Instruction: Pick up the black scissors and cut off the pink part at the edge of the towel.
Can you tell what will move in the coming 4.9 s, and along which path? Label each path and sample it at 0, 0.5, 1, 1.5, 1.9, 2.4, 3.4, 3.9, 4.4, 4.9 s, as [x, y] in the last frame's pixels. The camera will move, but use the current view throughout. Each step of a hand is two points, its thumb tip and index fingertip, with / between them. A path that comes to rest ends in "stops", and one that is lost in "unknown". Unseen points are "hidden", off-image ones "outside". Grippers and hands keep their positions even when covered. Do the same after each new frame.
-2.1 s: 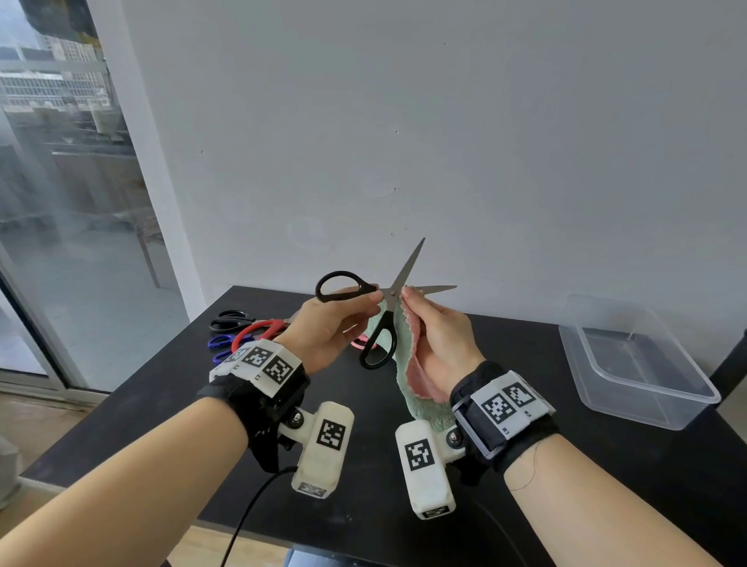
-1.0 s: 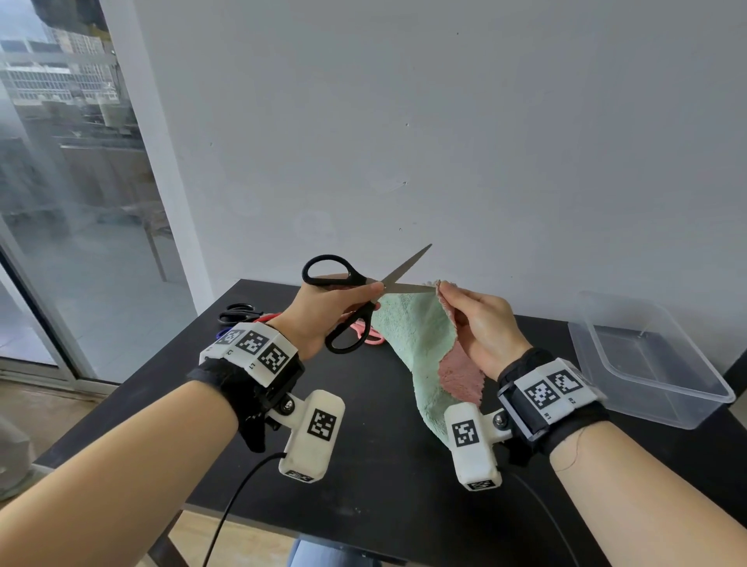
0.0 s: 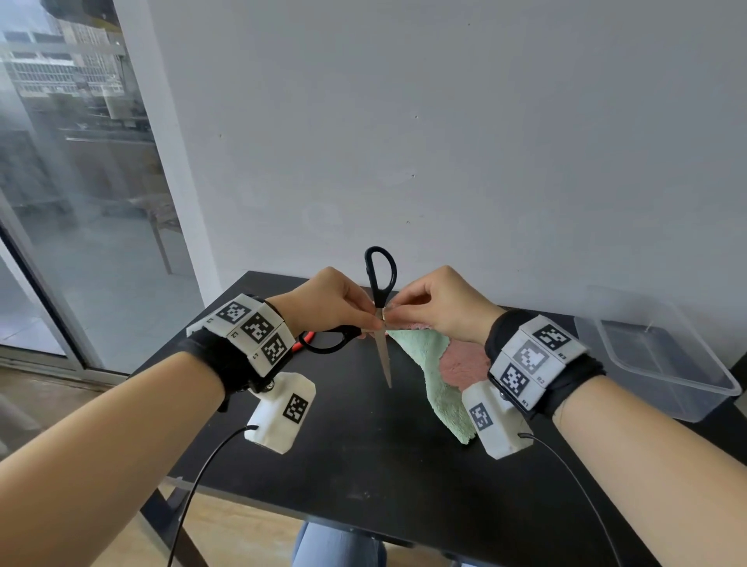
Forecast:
black-handled scissors: [379, 318] [379, 322] [380, 320] [374, 322] [350, 319] [382, 330] [372, 319] [351, 310] [375, 298] [371, 293]
pink and green towel: [448, 369] [446, 373] [449, 374] [451, 373] [449, 363] [452, 378] [452, 372] [450, 365] [429, 353] [419, 356]
left hand: [380, 322]/[375, 322] [379, 327]/[373, 330] [382, 325]/[377, 324] [371, 322]/[369, 321] [352, 320]/[349, 321] [383, 335]/[380, 335] [371, 322]/[366, 320] [353, 308]/[348, 316] [375, 297]/[372, 303] [371, 293]/[365, 294]
right hand: [386, 315]/[385, 310] [381, 337]/[386, 328] [388, 332]/[391, 332] [409, 325]/[408, 328] [443, 316]/[442, 317] [388, 323]/[386, 321] [403, 322]/[400, 324] [441, 317]/[437, 317] [405, 290]/[399, 292] [380, 301]/[378, 306]

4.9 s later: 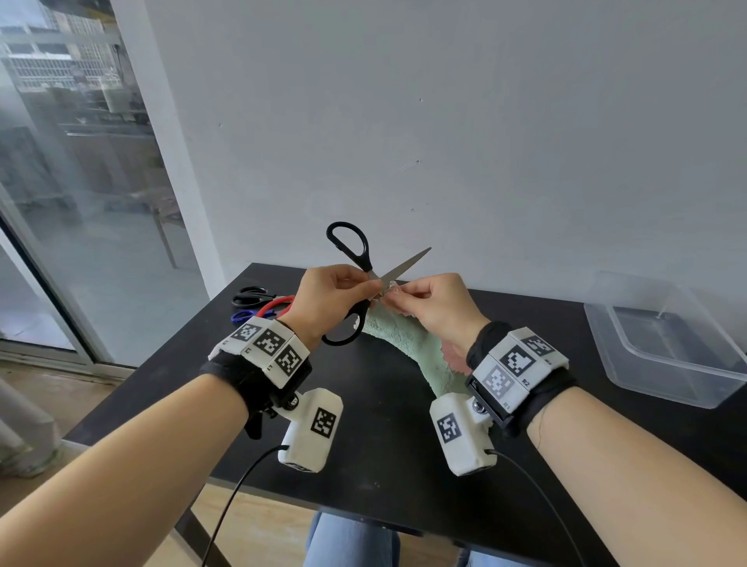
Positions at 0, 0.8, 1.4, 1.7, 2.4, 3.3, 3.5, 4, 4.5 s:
black-handled scissors: [377, 282] [353, 273] [352, 250] [376, 245] [410, 250] [439, 275] [470, 273] [622, 282] [661, 326]
pink and green towel: [427, 345] [432, 352] [431, 366] [414, 380] stops
left hand: [377, 282]/[371, 283] [353, 272]/[354, 278] [356, 249]/[344, 244] [379, 242]/[366, 240] [368, 247]/[367, 238] [424, 292]/[420, 274] [451, 264]/[450, 269] [563, 297]/[561, 302] [628, 324]/[608, 317]
right hand: [386, 290]/[384, 296] [399, 304]/[396, 310] [401, 312]/[397, 303] [380, 289]/[376, 296] [416, 292]/[414, 281] [447, 295]/[449, 281] [486, 287]/[484, 276] [649, 294]/[638, 290] [688, 334]/[676, 330]

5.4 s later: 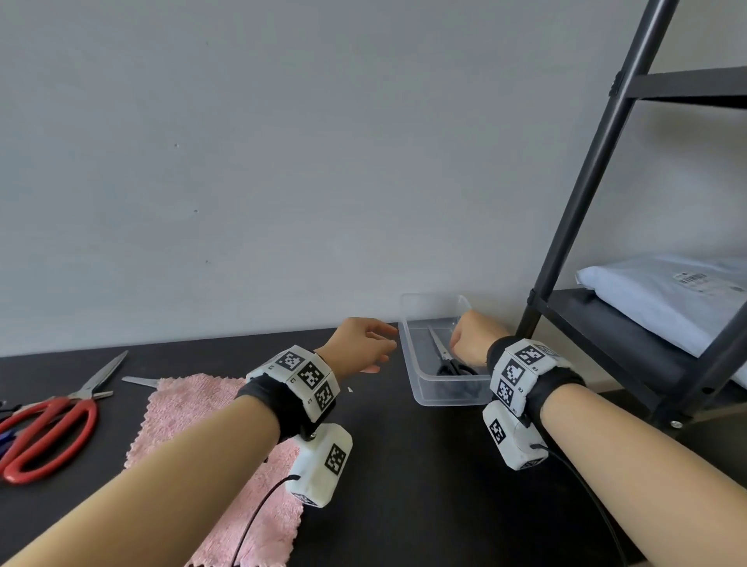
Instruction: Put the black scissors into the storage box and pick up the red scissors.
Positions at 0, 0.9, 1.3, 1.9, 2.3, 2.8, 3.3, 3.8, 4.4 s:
large red-handled scissors: [70, 406] [70, 406] [70, 406] [63, 412] [70, 416] [70, 349] [148, 334] [177, 318] [170, 326]
left hand: [390, 342]/[394, 334] [131, 361]/[140, 364] outside/[4, 412] outside outside/[1, 441] outside [81, 384]/[98, 357] [117, 373]/[138, 338] [71, 338]/[61, 364]
right hand: [465, 346]/[460, 353] [217, 340]/[221, 342] [87, 395]/[100, 388] [86, 423]/[90, 404] [81, 439]/[101, 421] [89, 370]/[75, 367] [157, 370]/[154, 372] [191, 346]/[188, 355] [202, 365]/[197, 366]

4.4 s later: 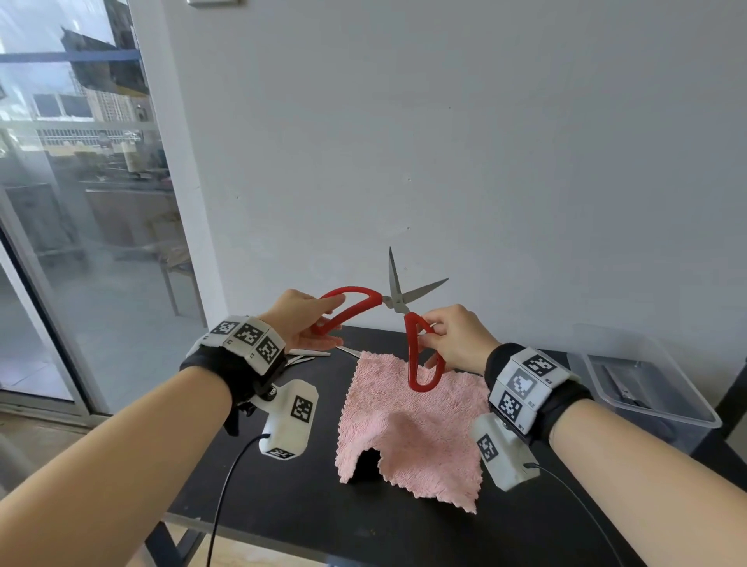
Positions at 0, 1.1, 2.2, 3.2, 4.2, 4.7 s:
pink and green towel: [411, 427] [411, 427] [409, 408] [433, 410] [438, 415] [438, 415]
large red-handled scissors: [396, 305] [378, 306] [284, 354] [354, 357] [388, 344] [381, 337]
left hand: [346, 299]/[332, 317] [378, 303]/[375, 302] [285, 355]/[286, 351] [359, 358]/[357, 360] [391, 345]/[387, 345] [383, 335]/[381, 336]
right hand: [416, 337]/[412, 338] [388, 342]/[384, 341] [379, 452]/[346, 449] [390, 351]/[387, 339] [395, 351]/[394, 353] [406, 354]/[404, 355]

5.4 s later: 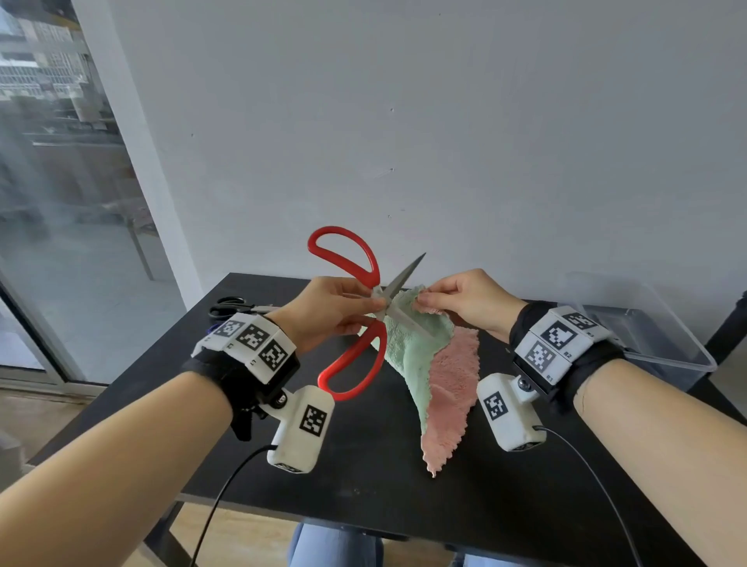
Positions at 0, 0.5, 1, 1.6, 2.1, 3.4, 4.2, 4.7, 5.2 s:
pink and green towel: [431, 365] [439, 348] [435, 365] [436, 363] [433, 348] [423, 335] [421, 335] [415, 337] [423, 333]
large red-handled scissors: [382, 302] [395, 286] [395, 298] [394, 294] [360, 275] [362, 262] [379, 270] [367, 276] [347, 271]
left hand: [382, 302]/[381, 304] [397, 284]/[394, 287] [396, 298]/[390, 295] [394, 297]/[389, 293] [362, 273]/[359, 274] [364, 261]/[360, 263] [381, 269]/[381, 272] [366, 274]/[367, 278] [347, 268]/[348, 272]
right hand: [416, 298]/[415, 302] [422, 272]/[418, 276] [402, 303]/[403, 303] [422, 315]/[421, 312] [436, 303]/[437, 299] [406, 271]/[400, 278] [386, 273]/[394, 274] [396, 274]/[411, 268] [424, 273]/[424, 271]

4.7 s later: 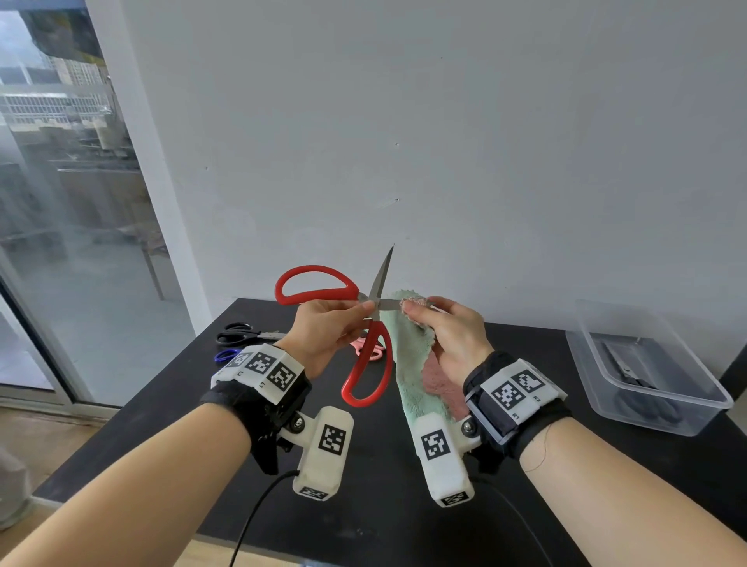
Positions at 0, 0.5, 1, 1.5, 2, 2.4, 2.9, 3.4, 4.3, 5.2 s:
pink and green towel: [420, 368] [428, 364] [418, 373] [417, 374] [417, 373] [433, 369] [437, 368] [435, 394] [436, 400] [441, 388]
large red-handled scissors: [372, 306] [352, 301] [377, 299] [382, 306] [369, 308] [342, 305] [350, 325] [365, 331] [359, 336] [338, 348]
left hand: [371, 305]/[372, 308] [352, 298]/[354, 301] [376, 299]/[379, 301] [380, 305]/[380, 310] [366, 305]/[367, 311] [343, 300]/[345, 306] [356, 323]/[350, 328] [366, 335]/[360, 335] [362, 336]/[357, 337] [339, 348]/[336, 350]
right hand: [400, 305]/[416, 298] [429, 304]/[429, 301] [393, 302]/[390, 305] [394, 306]/[385, 312] [406, 310]/[401, 313] [436, 307]/[431, 312] [431, 293]/[429, 295] [369, 324]/[370, 326] [378, 344]/[380, 341] [408, 320]/[411, 322]

